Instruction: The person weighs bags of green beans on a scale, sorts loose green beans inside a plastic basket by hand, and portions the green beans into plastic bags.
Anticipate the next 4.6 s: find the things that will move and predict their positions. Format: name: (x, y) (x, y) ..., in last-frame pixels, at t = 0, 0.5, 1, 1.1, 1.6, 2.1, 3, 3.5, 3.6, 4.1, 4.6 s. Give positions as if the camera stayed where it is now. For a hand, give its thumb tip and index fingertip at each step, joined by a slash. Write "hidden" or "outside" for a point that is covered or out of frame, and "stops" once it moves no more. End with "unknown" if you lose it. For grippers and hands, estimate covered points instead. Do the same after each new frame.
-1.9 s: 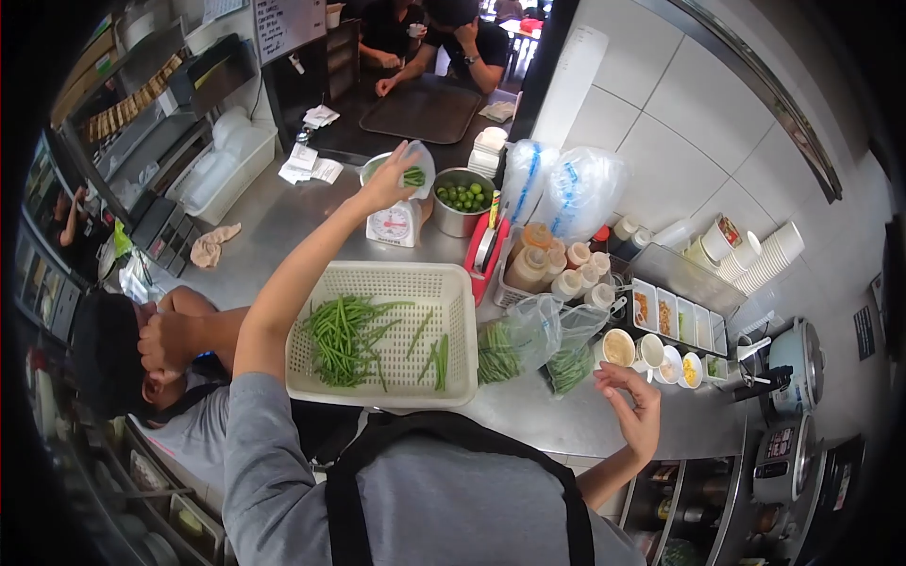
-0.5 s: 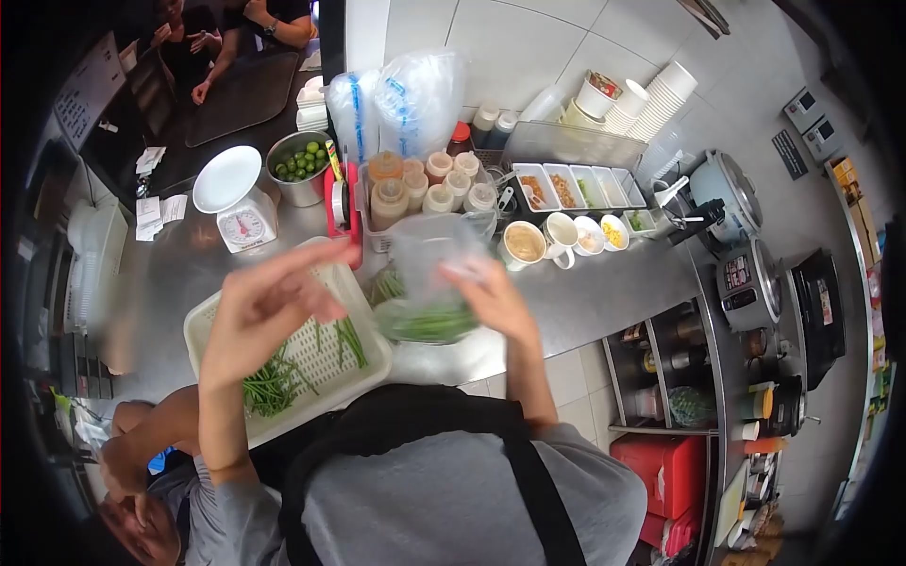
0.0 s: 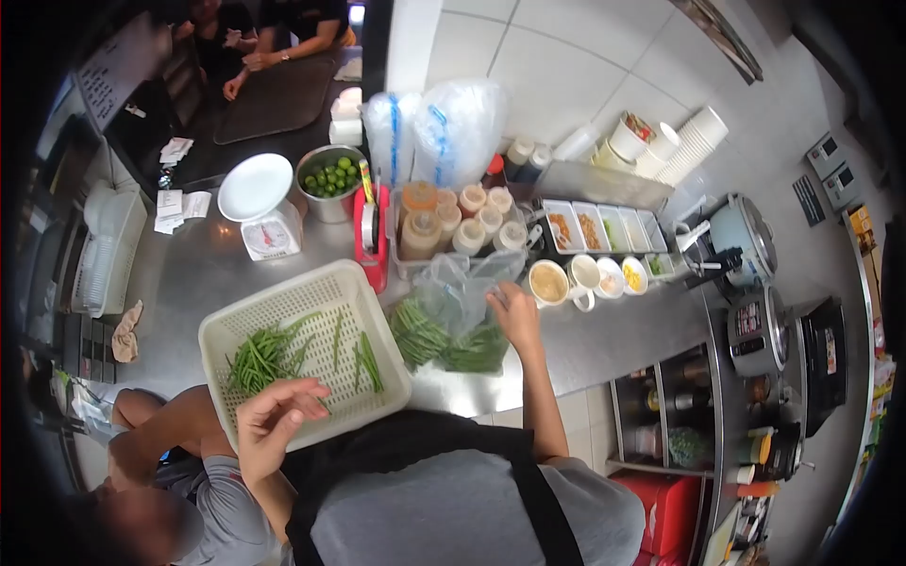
clear plastic portion bag: hidden hidden hidden hidden hidden hidden (313, 357) (361, 414) (357, 404) (385, 410) (298, 430)
left hand: (303, 414)/(310, 383) (515, 370)/(485, 288) (472, 344)/(452, 313) (478, 360)/(479, 339) (277, 493)/(277, 480) (266, 487)/(269, 472) (339, 369)/(319, 329) (364, 427)/(350, 407) (356, 425)/(347, 416) (389, 450)/(390, 448) (290, 499)/(299, 505)

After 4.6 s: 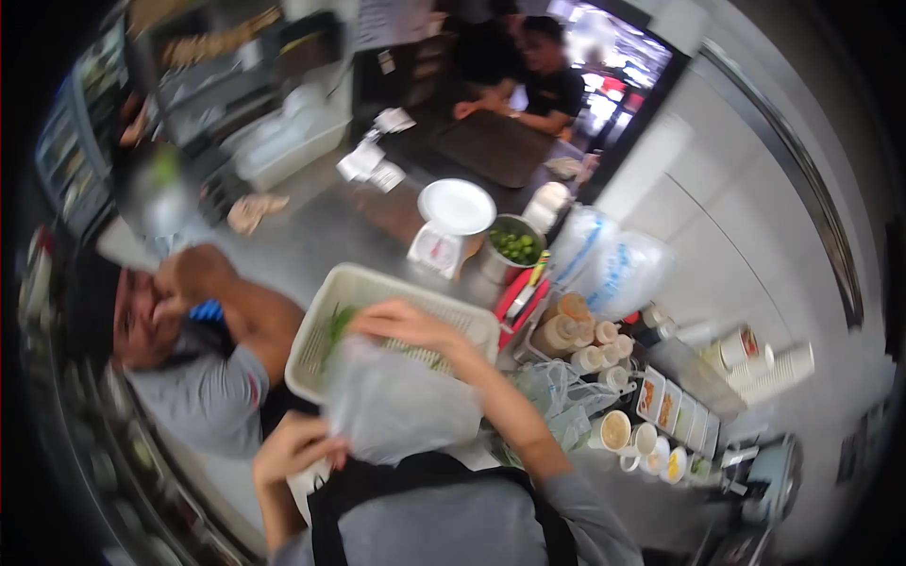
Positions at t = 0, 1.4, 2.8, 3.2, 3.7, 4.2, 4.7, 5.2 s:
clear plastic portion bag: (396, 403) (330, 295) (387, 293) (400, 295) (411, 291) (385, 332) (459, 304) (427, 312)
bunch of green beans: hidden (418, 348) (452, 322) (450, 328) (437, 336) (457, 342) (425, 340) (431, 339)
left hand: (343, 444)/(340, 454) (361, 353)/(369, 345) (389, 323)/(408, 324) (399, 328)/(431, 318) (407, 328)/(433, 318) (345, 308)/(359, 323) (400, 337)/(425, 328) (400, 337)/(419, 327)
right hand: (361, 331)/(357, 337) (406, 364)/(407, 352) (444, 307)/(446, 304) (433, 319)/(442, 309) (427, 330)/(435, 326) (451, 321)/(452, 318) (401, 340)/(415, 327) (416, 329)/(421, 314)

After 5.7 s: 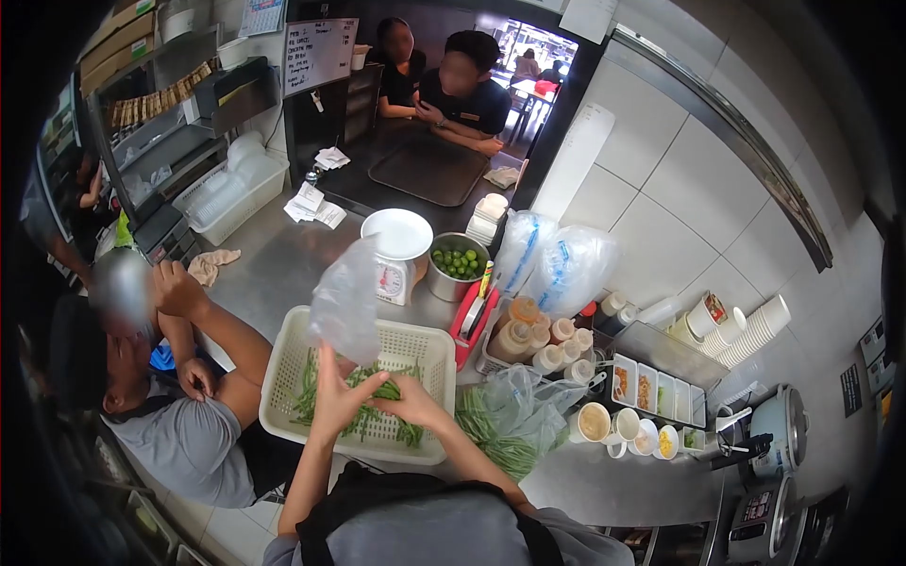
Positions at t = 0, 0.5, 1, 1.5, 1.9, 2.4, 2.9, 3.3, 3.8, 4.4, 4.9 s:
clear plastic portion bag: (348, 300) (327, 285) (407, 348) (328, 317) (364, 304) (396, 332) (391, 369) (349, 375) (362, 394) (387, 414) (379, 321)
bunch of green beans: (382, 386) (400, 399) (421, 403) (433, 364) (420, 385) (409, 395) (424, 378) (375, 398) hidden hidden (366, 354)
left hand: (374, 369)/(344, 329) (347, 352)/(332, 325) (395, 390)/(378, 356) (315, 374)/(331, 347) (359, 353)/(355, 338) (362, 374)/(373, 354) (378, 399)/(387, 372) (365, 410)/(374, 373) (383, 442)/(400, 407) (365, 441)/(393, 397) (349, 315)/(379, 265)
right hand: (370, 403)/(372, 387) (377, 391)/(372, 386) (416, 364)/(398, 359) (423, 341)/(423, 343) (394, 378)/(394, 373) (383, 390)/(385, 382) (392, 369)/(400, 364) (379, 399)/(369, 379) (358, 405)/(352, 396) (369, 425)/(361, 422) (429, 381)/(416, 360)

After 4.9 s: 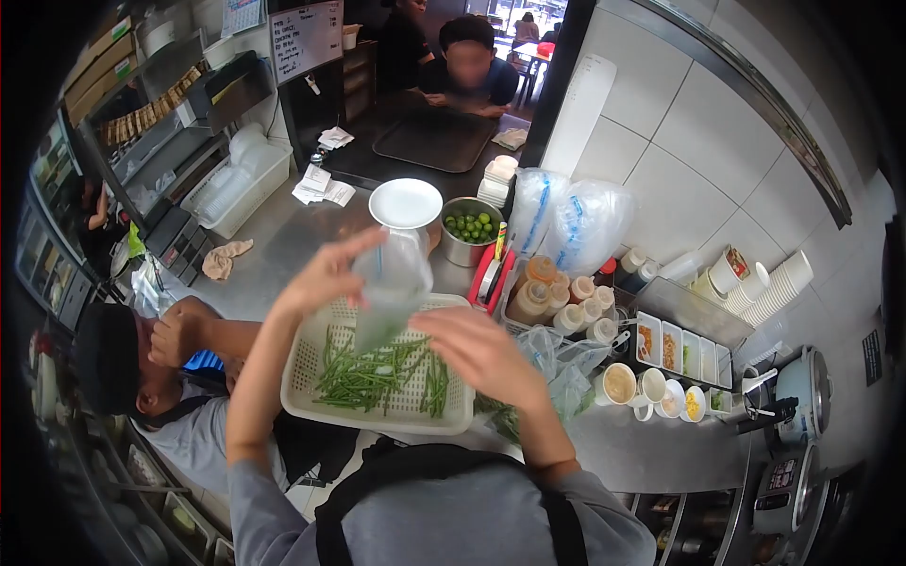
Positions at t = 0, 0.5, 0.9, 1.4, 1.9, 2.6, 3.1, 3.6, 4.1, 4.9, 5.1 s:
clear plastic portion bag: (389, 290) (402, 184) (409, 161) (427, 201) stops
bunch of green beans: (379, 325) (389, 214) (393, 193) (410, 201) stops
bunch of green beans: hidden hidden hidden hidden (386, 369) (396, 354) (404, 345) (429, 335) (425, 354) (418, 357) (422, 350)
left hand: (356, 286)/(383, 234) (394, 137)/(401, 99) (403, 112)/(408, 81) (383, 285)/(389, 270) (383, 399)/(363, 364) (377, 376)/(382, 350) (413, 365)/(417, 335) (420, 366)/(426, 346) (423, 342)/(424, 335) (415, 335)/(412, 323) (429, 327)/(414, 320)
right hand: (439, 347)/(423, 325) (502, 377)/(494, 362) (503, 382)/(496, 367) (486, 381)/(480, 370) (438, 395)/(432, 386) (434, 372)/(429, 362) (436, 323)/(405, 316) (444, 302)/(434, 316) (437, 319)/(423, 332) (436, 329)/(416, 327) (440, 327)/(416, 326)

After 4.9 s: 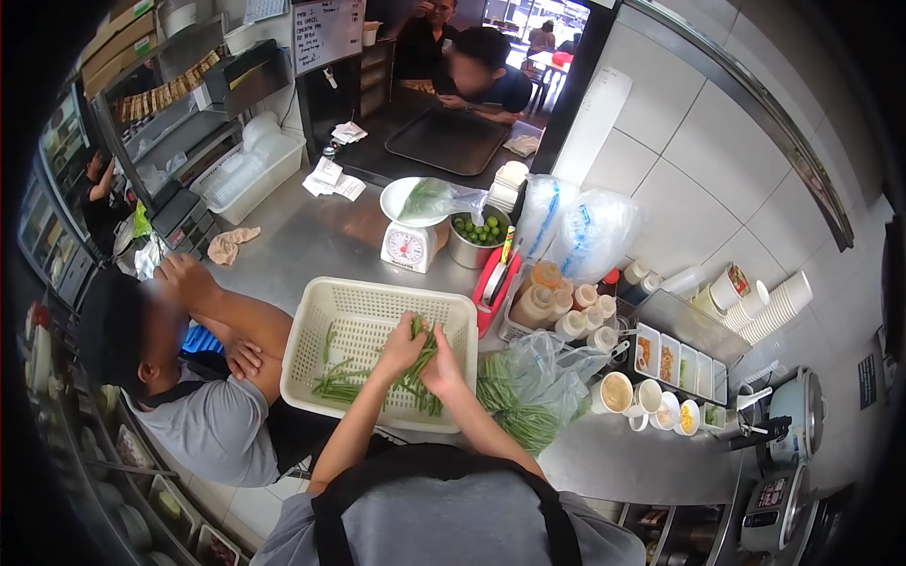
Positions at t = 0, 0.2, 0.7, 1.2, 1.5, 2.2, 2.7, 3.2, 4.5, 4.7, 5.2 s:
clear plastic portion bag: (439, 201) (439, 201) (439, 201) (439, 201) (439, 201) (439, 201) (439, 201) (439, 201) (433, 200) (450, 164) (424, 313)
bunch of green beans: (420, 354) (425, 346) (424, 350) (410, 343) (471, 332) (460, 344) (430, 354) (446, 344) (453, 360) (463, 358) (498, 313)
left hand: (419, 331)/(416, 319) (434, 324)/(419, 317) (378, 322)/(394, 318) (375, 341)/(398, 329) (410, 351)/(389, 332) (440, 384)/(446, 381) (412, 371)/(421, 342) (397, 383)/(400, 360) (479, 209)/(470, 193) (452, 159)/(441, 154) (415, 326)/(427, 279)
right hand: (440, 327)/(420, 324) (445, 324)/(420, 323) (431, 318)/(426, 321) (404, 322)/(402, 322) (473, 310)/(470, 316) (465, 319)/(462, 320) (421, 336)/(416, 339) (442, 320)/(437, 325) (456, 339)/(451, 336) (470, 336)/(465, 334) (501, 296)/(497, 286)

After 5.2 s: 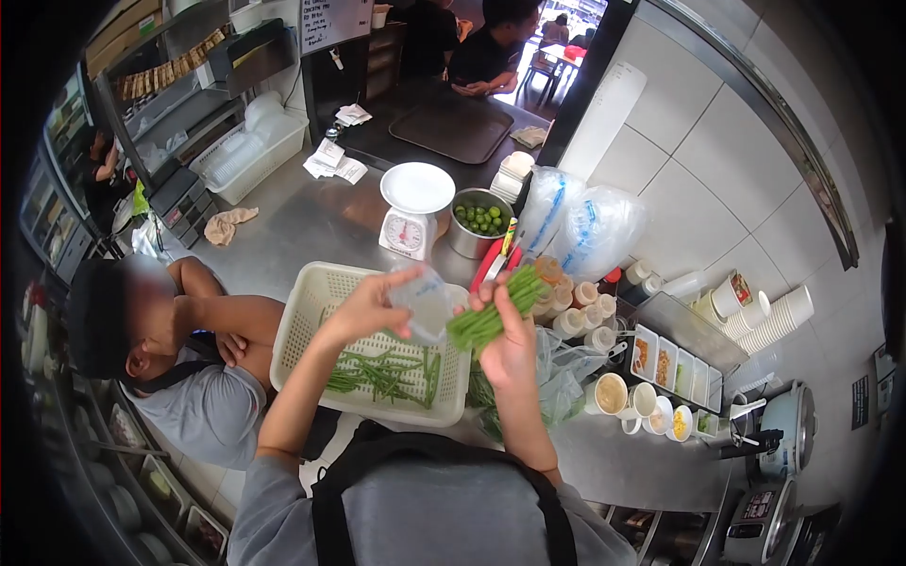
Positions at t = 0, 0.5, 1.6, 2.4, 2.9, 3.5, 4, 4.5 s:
clear plastic portion bag: (419, 304) (401, 339) (428, 189) (413, 196) stops
bunch of green beans: (495, 310) (395, 346) (423, 187) (425, 199) stops
small bunch of green beans: hidden hidden hidden (373, 369) (395, 372) (392, 360) (392, 363) (387, 332)
left hand: (408, 318)/(424, 269) (391, 361)/(407, 315) (412, 200)/(422, 171) (365, 346)/(366, 330) (385, 394)/(378, 368) (379, 379)/(375, 374) (376, 376)/(375, 365) (380, 348)/(376, 341)
right hand: (500, 292)/(496, 282) (390, 351)/(392, 330) (516, 392)/(515, 382) (413, 388)/(412, 385) (415, 384)/(415, 383) (431, 355)/(422, 356) (413, 363)/(410, 354) (416, 361)/(421, 345)

